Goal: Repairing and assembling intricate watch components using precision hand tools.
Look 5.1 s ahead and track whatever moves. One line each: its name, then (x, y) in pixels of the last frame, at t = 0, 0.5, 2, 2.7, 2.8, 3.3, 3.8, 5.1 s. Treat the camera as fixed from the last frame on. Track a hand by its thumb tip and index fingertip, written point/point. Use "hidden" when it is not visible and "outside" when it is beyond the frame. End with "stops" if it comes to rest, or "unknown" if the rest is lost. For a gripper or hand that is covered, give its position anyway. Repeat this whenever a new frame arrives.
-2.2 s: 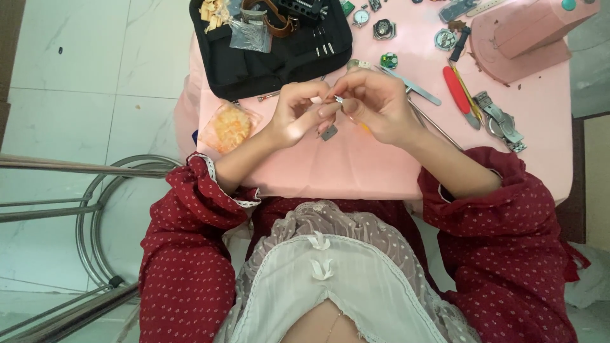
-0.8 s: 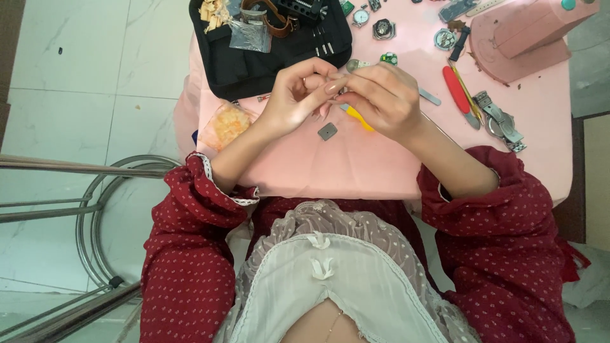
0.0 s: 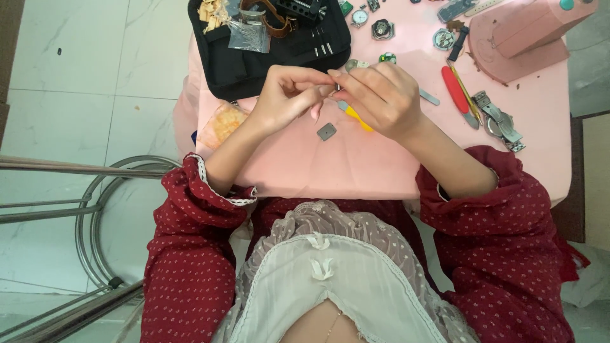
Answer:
right hand: (328, 89)/(335, 72) (337, 89)/(338, 74) (334, 93)/(337, 74) (339, 76)/(334, 70) (342, 76)/(336, 72) stops

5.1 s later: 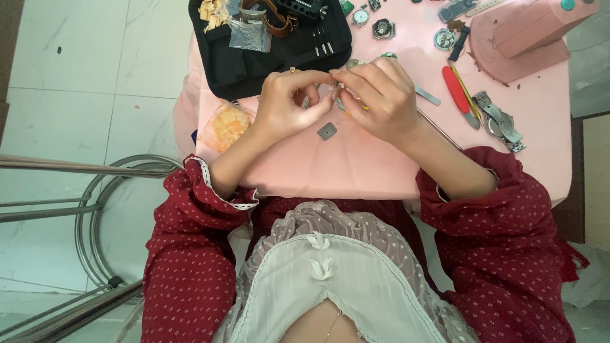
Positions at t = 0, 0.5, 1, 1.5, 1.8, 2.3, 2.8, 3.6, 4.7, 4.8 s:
left hand: (334, 92)/(334, 86) (321, 86)/(336, 86) (323, 90)/(337, 91) (327, 91)/(340, 90) (325, 92)/(339, 89) (327, 91)/(339, 90) (329, 89)/(336, 87) (328, 94)/(337, 91) stops
right hand: (346, 78)/(337, 74) (337, 81)/(336, 74) (333, 95)/(335, 76) (335, 95)/(336, 76) (335, 95)/(337, 75) (334, 97)/(333, 78) stops

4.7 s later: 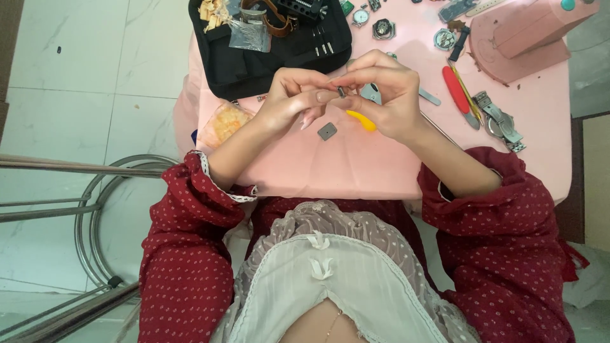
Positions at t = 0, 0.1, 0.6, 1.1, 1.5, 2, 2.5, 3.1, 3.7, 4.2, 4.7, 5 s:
small silver watch link: (341, 91) (340, 92) (340, 92) (339, 87) (338, 88) (334, 88) (332, 83) (333, 81) (332, 78) (333, 76) hidden hidden
left hand: (330, 95)/(337, 93) (331, 95)/(337, 95) (334, 91)/(333, 87) (326, 88)/(335, 87) (328, 91)/(332, 89) (329, 89)/(330, 90) (324, 86)/(328, 80) stops
right hand: (335, 100)/(337, 82) (334, 100)/(336, 81) (333, 98)/(337, 79) (334, 92)/(336, 75) (334, 89)/(336, 74) (331, 94)/(333, 76) (339, 84)/(335, 76) (338, 82)/(330, 76) (335, 83)/(330, 74) (338, 80)/(330, 73) (331, 81)/(326, 84) (338, 75)/(327, 93)

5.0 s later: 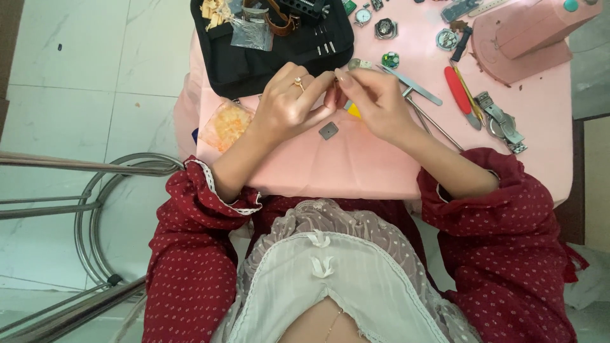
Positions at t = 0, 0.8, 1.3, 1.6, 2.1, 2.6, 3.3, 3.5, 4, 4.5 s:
left hand: (336, 87)/(334, 78) (335, 90)/(338, 79) (333, 83)/(336, 73) (345, 90)/(338, 71) (332, 84)/(336, 77) (332, 94)/(339, 89) (330, 98)/(336, 96) (332, 99)/(336, 97) (337, 99)/(339, 92) (341, 78)/(338, 79)
right hand: (340, 75)/(329, 93) (344, 78)/(329, 88) (340, 75)/(334, 95) (342, 72)/(336, 92) (340, 79)/(326, 85) (334, 88)/(321, 95) (336, 96)/(329, 97) (336, 97)/(330, 96) (340, 95)/(331, 91) (348, 83)/(327, 71)

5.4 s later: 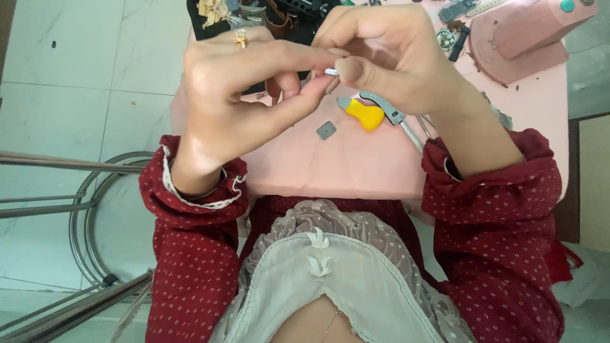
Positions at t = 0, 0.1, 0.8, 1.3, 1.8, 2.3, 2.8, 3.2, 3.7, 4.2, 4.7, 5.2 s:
small silver watch link: (332, 72) (329, 71) (337, 80) (335, 70) (333, 60) (323, 52) (302, 57) (302, 61) (297, 66) (297, 66) (298, 68) (298, 71)
left hand: (329, 68)/(332, 64) (328, 70)/(331, 64) (339, 82)/(331, 74) (332, 85)/(319, 90) (331, 67)/(333, 56) (312, 62)/(324, 53) (293, 58)/(311, 60) (292, 60)/(311, 69) (287, 59)/(311, 71) (284, 63)/(304, 74) (286, 70)/(298, 69) (286, 69)/(296, 70)
right hand: (341, 69)/(318, 62) (339, 71)/(316, 65) (347, 77)/(333, 73) (333, 81)/(322, 74) (336, 46)/(335, 65) (322, 38)/(326, 58) (290, 67)/(303, 39) (292, 68)/(298, 43) (290, 69)/(294, 48) (297, 69)/(296, 45) (299, 66)/(300, 48) (298, 69)/(298, 52)

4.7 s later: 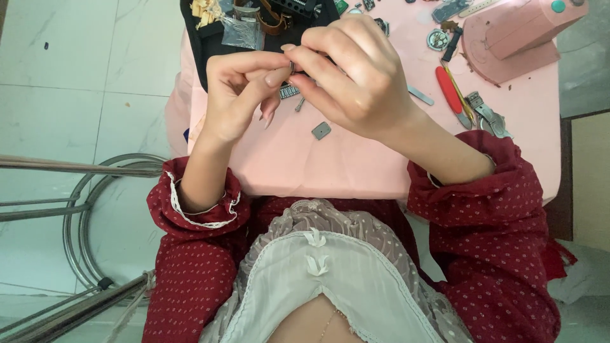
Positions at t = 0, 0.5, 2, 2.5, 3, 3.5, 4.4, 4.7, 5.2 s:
small silver watch link: (292, 68) (291, 72) (304, 137) (305, 137) hidden hidden (306, 142) (309, 143) (316, 146)
left hand: (280, 70)/(292, 69) (279, 70)/(290, 70) (273, 131)/(275, 114) (293, 149)/(292, 127) (302, 155)/(309, 134) (303, 156)/(311, 134) (306, 150)/(304, 134) (309, 149)/(309, 138) (316, 149)/(316, 138)
right hand: (293, 66)/(293, 48) (291, 69)/(291, 52) (300, 141)/(305, 132) (304, 141)/(303, 127) (335, 105)/(336, 96) (366, 113)/(373, 91) (391, 131)/(390, 106) (397, 132)/(401, 102) (424, 131)/(430, 123)

